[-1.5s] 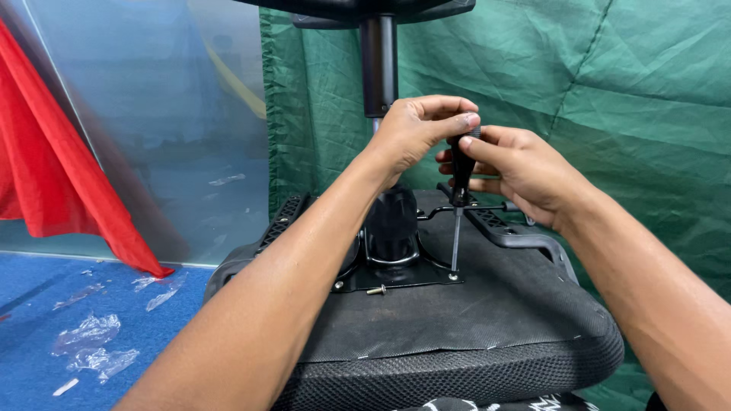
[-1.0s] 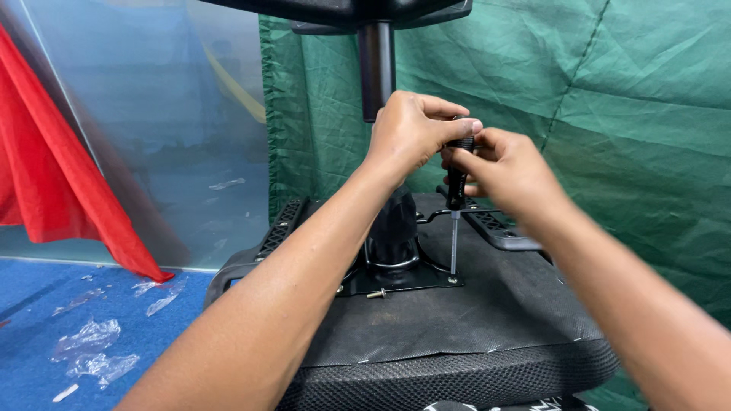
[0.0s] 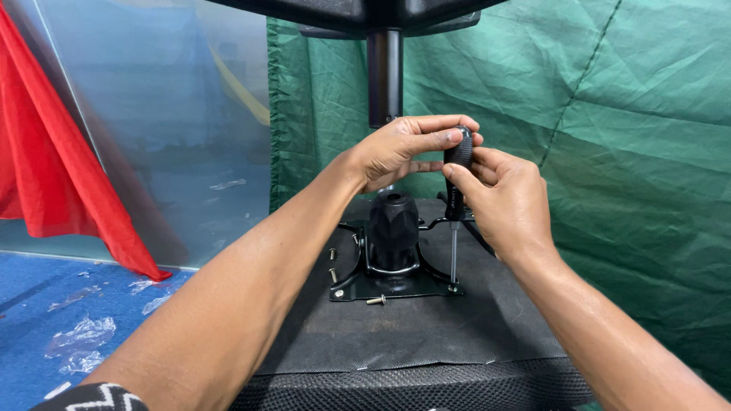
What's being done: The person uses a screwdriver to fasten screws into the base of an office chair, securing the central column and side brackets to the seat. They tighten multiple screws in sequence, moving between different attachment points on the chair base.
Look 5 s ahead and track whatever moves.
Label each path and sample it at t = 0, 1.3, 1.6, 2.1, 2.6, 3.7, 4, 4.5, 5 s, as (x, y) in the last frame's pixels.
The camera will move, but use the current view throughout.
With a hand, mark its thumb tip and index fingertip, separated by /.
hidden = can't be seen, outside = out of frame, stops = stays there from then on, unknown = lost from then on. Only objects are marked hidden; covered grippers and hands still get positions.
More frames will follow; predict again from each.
black-handled screwdriver: (456, 205) (453, 204) (454, 190) (478, 149) (461, 182) (446, 197) (448, 197) (446, 155) (455, 156)
silver screw: hidden hidden (272, 272) (272, 272) (272, 272) (272, 272) (272, 272) (279, 271) (329, 215)
left hand: (456, 135)/(474, 127) (449, 126)/(459, 118) (316, 173)/(326, 175) (316, 230)/(320, 224) (333, 226)/(323, 225) (329, 225)/(327, 222) (316, 224)/(322, 222) (275, 272)/(281, 266) (324, 209)/(330, 207)
right hand: (450, 169)/(454, 162) (443, 166)/(445, 153) (454, 152)/(462, 140) (492, 114)/(513, 106) (461, 172)/(488, 158) (449, 184)/(473, 173) (452, 184)/(475, 174) (456, 142)/(483, 127) (465, 138)/(491, 129)

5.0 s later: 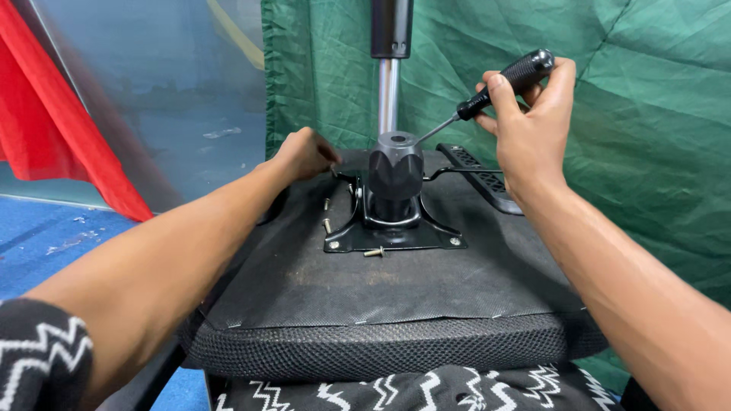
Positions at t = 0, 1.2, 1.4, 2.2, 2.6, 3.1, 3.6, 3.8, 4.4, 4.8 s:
black-handled screwdriver: (480, 100) (325, 76) (321, 93) (321, 109) (321, 111) (323, 112) (325, 115) (321, 115) (325, 114) (332, 118)
left hand: (330, 162)/(335, 160) (328, 164)/(333, 156) (328, 164)/(331, 160) (322, 163)/(326, 169) (321, 165)/(326, 168) (325, 163)/(326, 167) (325, 162)/(321, 171) (327, 163)/(325, 168) (338, 129)/(315, 112) (341, 117)/(347, 113)
right hand: (494, 80)/(524, 70) (319, 50)/(332, 32) (305, 68)/(323, 34) (311, 86)/(324, 54) (310, 86)/(323, 55) (312, 89)/(319, 50) (310, 74)/(316, 56) (296, 82)/(305, 63) (302, 71)/(319, 57) (324, 69)/(321, 59)

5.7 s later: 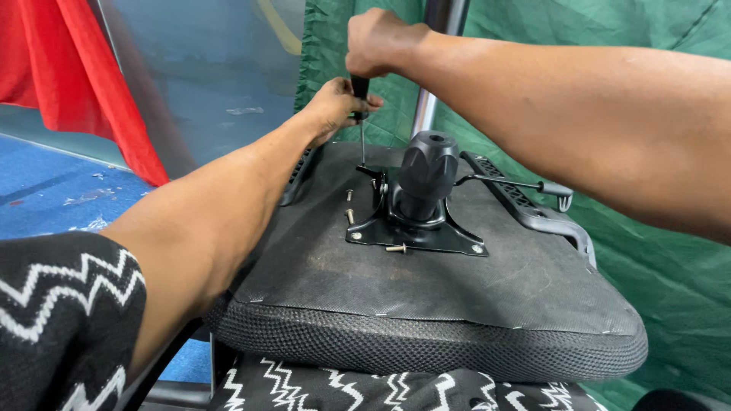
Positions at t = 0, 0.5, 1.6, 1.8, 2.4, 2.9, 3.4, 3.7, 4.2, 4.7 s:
left hand: (372, 104)/(365, 88) (376, 88)/(369, 77) (376, 93)/(368, 83) (388, 99)/(366, 84) (375, 103)/(381, 94) (381, 108)/(375, 93) (389, 103)/(370, 86) (381, 105)/(372, 97) (374, 104)/(366, 92) (372, 102)/(373, 94)
right hand: (367, 64)/(378, 64) (357, 63)/(389, 70) (372, 59)/(383, 71) (356, 60)/(384, 53) (383, 77)/(390, 74) (365, 78)/(386, 80) (367, 67)/(379, 67) (391, 73)/(366, 70) (344, 62)/(374, 69) (351, 67)/(382, 71)

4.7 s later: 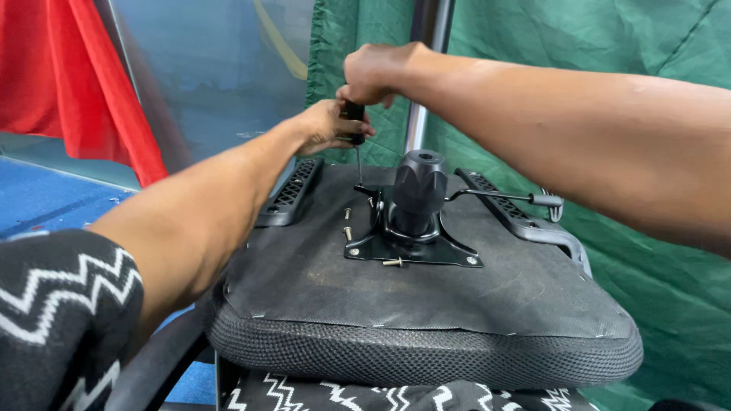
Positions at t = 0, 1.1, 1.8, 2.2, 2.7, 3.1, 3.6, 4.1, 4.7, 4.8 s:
black-handled screwdriver: (355, 126) (361, 136) (365, 140) (361, 138) (357, 131) (357, 133) stops
right hand: (345, 96)/(374, 100) (366, 114)/(372, 109) (355, 93)/(366, 101) (351, 90)/(372, 71) (346, 88)/(361, 89) (344, 98)/(360, 94) (344, 90)/(357, 78) (346, 92)/(350, 84) (354, 94)/(364, 78) (352, 95)/(353, 86)

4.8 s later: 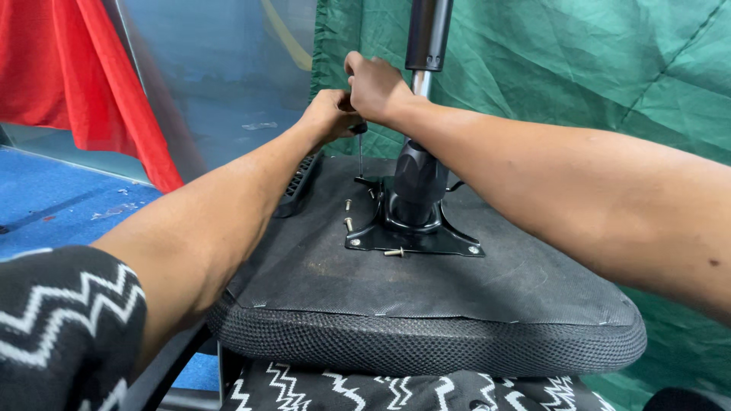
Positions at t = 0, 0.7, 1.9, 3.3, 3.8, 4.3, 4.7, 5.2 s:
black-handled screwdriver: (359, 124) (356, 125) (356, 123) (353, 121) (357, 118) (360, 118) (368, 100) (385, 90)
silver screw: hidden hidden hidden hidden hidden hidden (344, 157) (334, 186)
left hand: (365, 118)/(363, 110) (365, 118)/(357, 114) (372, 112)/(364, 95) (366, 112)/(364, 102) (363, 109)/(363, 103) (359, 108)/(368, 104) (346, 162)/(350, 162) (338, 169)/(343, 168)
right hand: (353, 80)/(354, 71) (346, 81)/(346, 72) (343, 75)/(358, 71) (339, 78)/(352, 70) (350, 88)/(365, 91) (354, 102)/(368, 104) (377, 75)/(384, 63) (403, 64)/(405, 50)

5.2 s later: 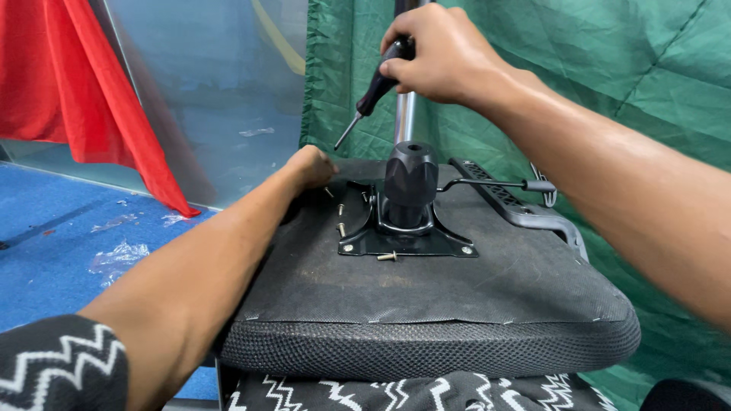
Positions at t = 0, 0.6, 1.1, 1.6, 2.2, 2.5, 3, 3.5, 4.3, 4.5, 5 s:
black-handled screwdriver: (372, 96) (409, 111) (421, 124) (434, 116) (472, 98) (499, 109) (507, 124) (501, 133) (494, 154) (491, 156) (499, 144)
silver screw: (329, 192) (337, 172) (350, 172) hidden hidden hidden hidden hidden hidden hidden hidden
silver screw: (340, 209) (340, 209) (340, 209) (340, 209) (340, 209) (340, 209) (340, 209) (339, 208) (360, 199) (360, 202) (348, 206)
left hand: (333, 176)/(337, 173) (320, 166)/(322, 163) (340, 164)/(345, 164) (338, 173)/(348, 177) (339, 175)/(350, 181) (340, 174)/(348, 172) (338, 179)/(353, 180) (342, 196)/(341, 195) (358, 196)/(357, 197) (357, 204)/(353, 202) (335, 187)/(351, 177)
right hand: (388, 69)/(390, 55) (439, 86)/(438, 75) (459, 101)/(456, 89) (477, 96)/(474, 85) (532, 80)/(528, 78) (567, 88)/(560, 89) (574, 108)/(572, 105) (574, 128)/(573, 124) (554, 150)/(552, 144) (552, 151)/(550, 146) (571, 142)/(569, 132)

